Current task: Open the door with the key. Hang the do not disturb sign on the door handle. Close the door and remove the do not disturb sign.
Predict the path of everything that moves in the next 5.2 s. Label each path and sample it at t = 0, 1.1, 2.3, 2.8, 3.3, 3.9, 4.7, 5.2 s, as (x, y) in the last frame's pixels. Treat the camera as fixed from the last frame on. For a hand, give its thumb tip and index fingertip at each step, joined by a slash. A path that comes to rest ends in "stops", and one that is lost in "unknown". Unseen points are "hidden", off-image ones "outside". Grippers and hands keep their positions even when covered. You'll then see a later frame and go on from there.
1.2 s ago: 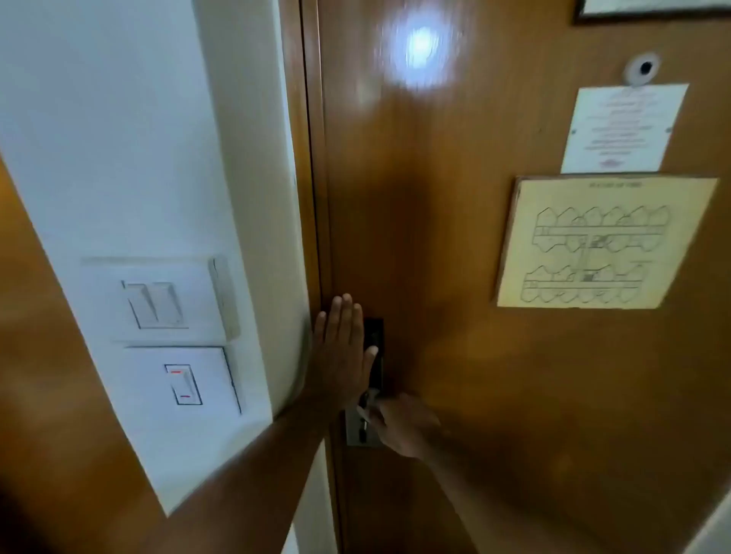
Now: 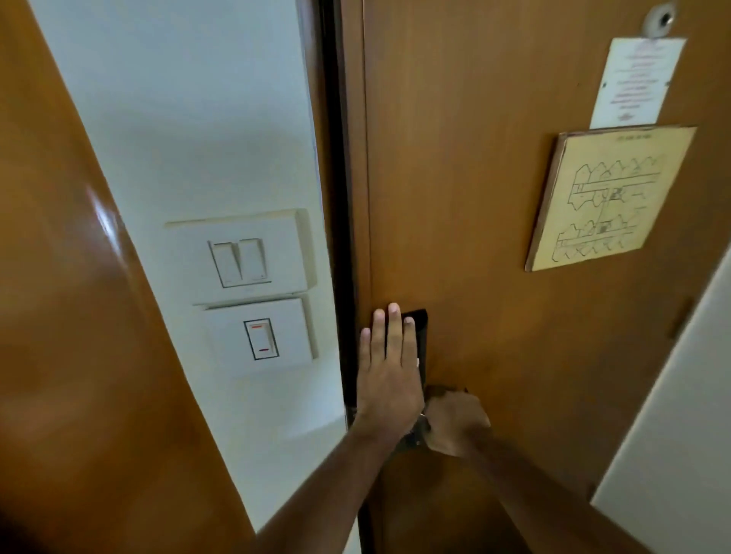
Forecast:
brown wooden door: (514, 297) outside outside outside outside (552, 342) (488, 297) (487, 295)
white do not disturb sign: hidden outside outside outside (501, 520) (312, 422) (299, 410) (300, 412)
left hand: (413, 364)/(401, 316) outside outside outside (477, 479)/(484, 481) (273, 417)/(277, 405) (269, 389)/(284, 375) (268, 392)/(276, 379)

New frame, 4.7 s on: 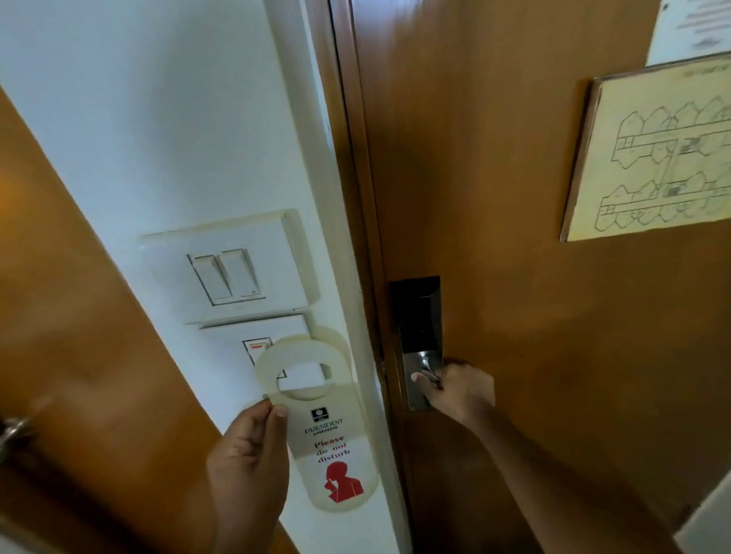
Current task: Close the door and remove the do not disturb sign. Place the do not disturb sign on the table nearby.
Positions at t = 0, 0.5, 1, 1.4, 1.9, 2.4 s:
brown wooden door: (548, 297) (546, 294) (592, 314) stops
white do not disturb sign: (321, 425) (323, 425) (395, 418) outside outside outside
left hand: (281, 409)/(293, 397) (280, 411)/(287, 399) (349, 426)/(355, 433) outside/(591, 457) outside outside
right hand: (413, 375)/(448, 398) (410, 361)/(441, 384) (431, 531)/(482, 425) outside unknown

